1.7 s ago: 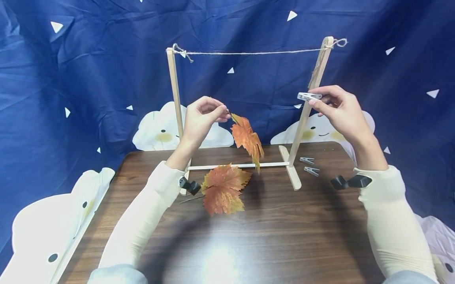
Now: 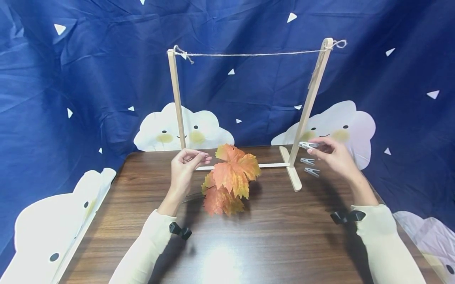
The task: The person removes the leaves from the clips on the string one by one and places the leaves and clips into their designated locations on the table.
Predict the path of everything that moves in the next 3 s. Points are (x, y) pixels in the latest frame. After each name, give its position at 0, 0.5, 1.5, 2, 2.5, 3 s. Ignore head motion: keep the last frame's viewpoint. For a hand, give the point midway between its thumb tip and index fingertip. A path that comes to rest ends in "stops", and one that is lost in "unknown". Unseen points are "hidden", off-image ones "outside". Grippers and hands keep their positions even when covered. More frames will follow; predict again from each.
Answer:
orange artificial maple leaf: (235, 170) (232, 173) (229, 189) (228, 191) stops
pale blue clothespin: (309, 145) (311, 158) (313, 172) (311, 176) stops
left hand: (209, 154) (206, 165) (205, 189) (204, 196) (204, 202) (204, 201)
right hand: (315, 146) (317, 159) (318, 173) (316, 176) stops

